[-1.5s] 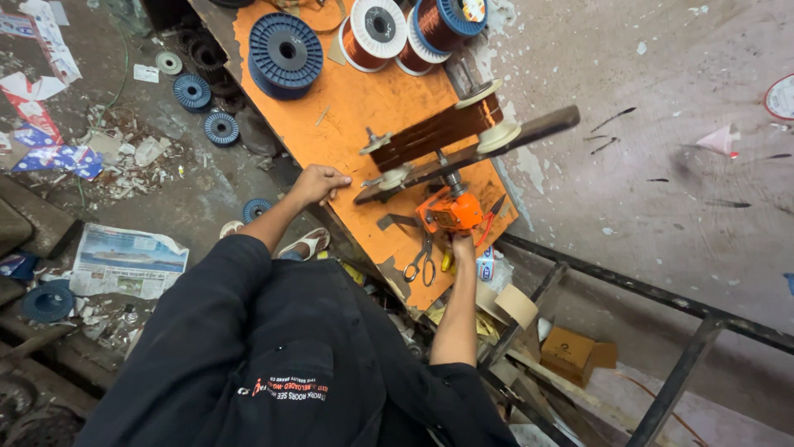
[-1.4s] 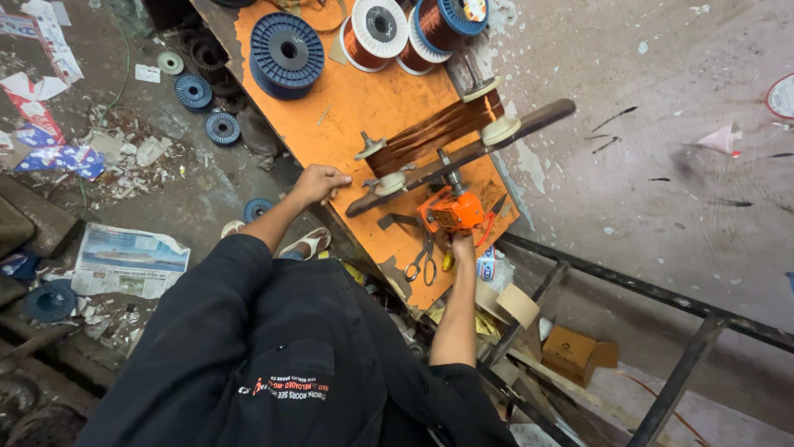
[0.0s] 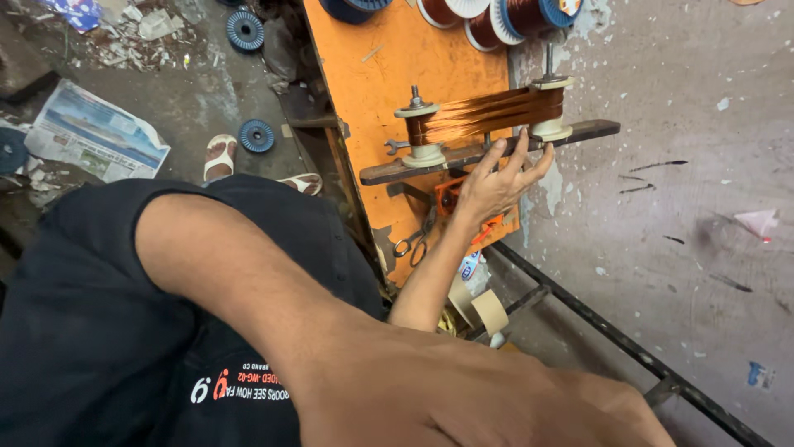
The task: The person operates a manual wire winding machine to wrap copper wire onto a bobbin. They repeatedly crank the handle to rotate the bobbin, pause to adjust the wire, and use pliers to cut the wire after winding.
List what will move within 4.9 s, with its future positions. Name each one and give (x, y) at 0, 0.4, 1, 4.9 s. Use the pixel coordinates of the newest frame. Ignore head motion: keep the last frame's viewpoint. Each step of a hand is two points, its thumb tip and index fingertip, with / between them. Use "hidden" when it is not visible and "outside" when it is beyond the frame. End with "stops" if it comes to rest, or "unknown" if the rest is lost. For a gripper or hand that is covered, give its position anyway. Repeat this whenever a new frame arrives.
left hand: outside outside/(631, 437) outside/(568, 446) outside
right hand: (503, 140)/(525, 130) (504, 138)/(524, 127) (512, 141)/(530, 128) (519, 145)/(541, 132)

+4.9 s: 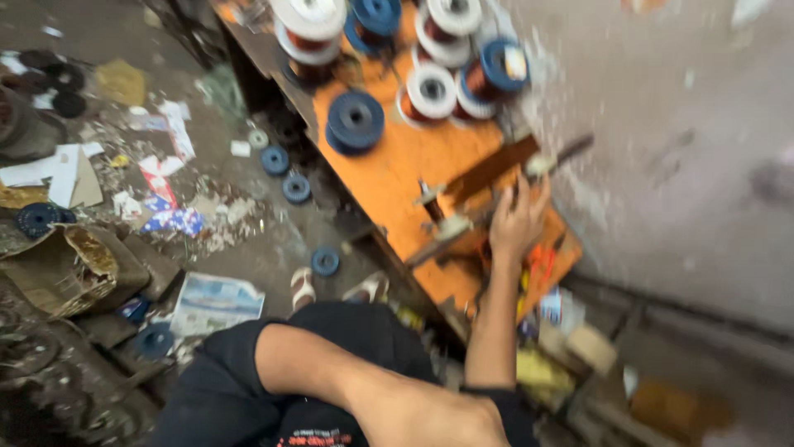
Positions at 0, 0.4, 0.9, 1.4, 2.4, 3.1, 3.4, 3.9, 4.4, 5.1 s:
wooden winding arm with bobbins and copper coil: (491, 189) (514, 201) (493, 182) (490, 176) (485, 203) (493, 189) (493, 189) (493, 189) (497, 183) (500, 185)
metal scissors: (489, 304) (489, 304) (473, 288) (473, 313) (499, 241) (537, 268) (512, 258) (547, 228) (547, 228) hidden
left hand: outside (469, 320)/(476, 319) (468, 219)/(439, 163) (454, 214)/(438, 176) (489, 186)/(488, 179) (484, 162)/(480, 178) (494, 202)/(481, 224) (501, 251)/(490, 248) (469, 205)/(489, 176) (472, 204)/(468, 195)
right hand: (507, 184)/(520, 168) (547, 283)/(563, 276) (478, 297)/(494, 287) (476, 331)/(487, 314) (487, 270)/(527, 230) (526, 289)/(547, 267) (511, 284)/(515, 265) (514, 250)/(516, 239) (548, 253)/(552, 244) (537, 208)/(542, 196)

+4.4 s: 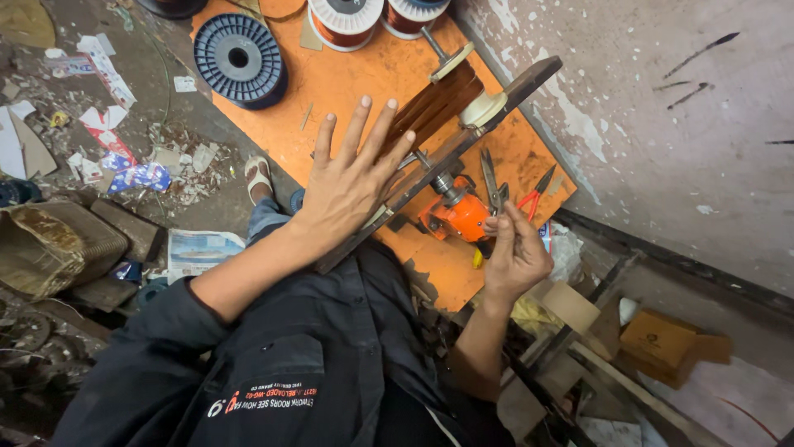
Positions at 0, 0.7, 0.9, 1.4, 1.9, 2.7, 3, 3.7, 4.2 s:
wooden winding arm with bobbins and copper coil: (428, 137) (434, 137) (428, 139) (423, 140) (432, 140) (428, 157) (420, 149) (428, 148) (436, 140)
left hand: (392, 174)/(409, 132) (395, 173)/(390, 160) (391, 173)/(390, 156) (401, 177)/(397, 160) (396, 170)/(404, 154) (393, 155)/(398, 144) (394, 151)/(392, 144) (386, 185)/(400, 163) (409, 177)/(425, 158)
right hand: (506, 218)/(512, 204) (481, 166)/(484, 152) (458, 154)/(450, 133) (433, 160)/(409, 141) (434, 162)/(424, 142) (430, 164)/(434, 158) (422, 168)/(420, 166) (415, 157)/(419, 148) (419, 146)/(419, 136)

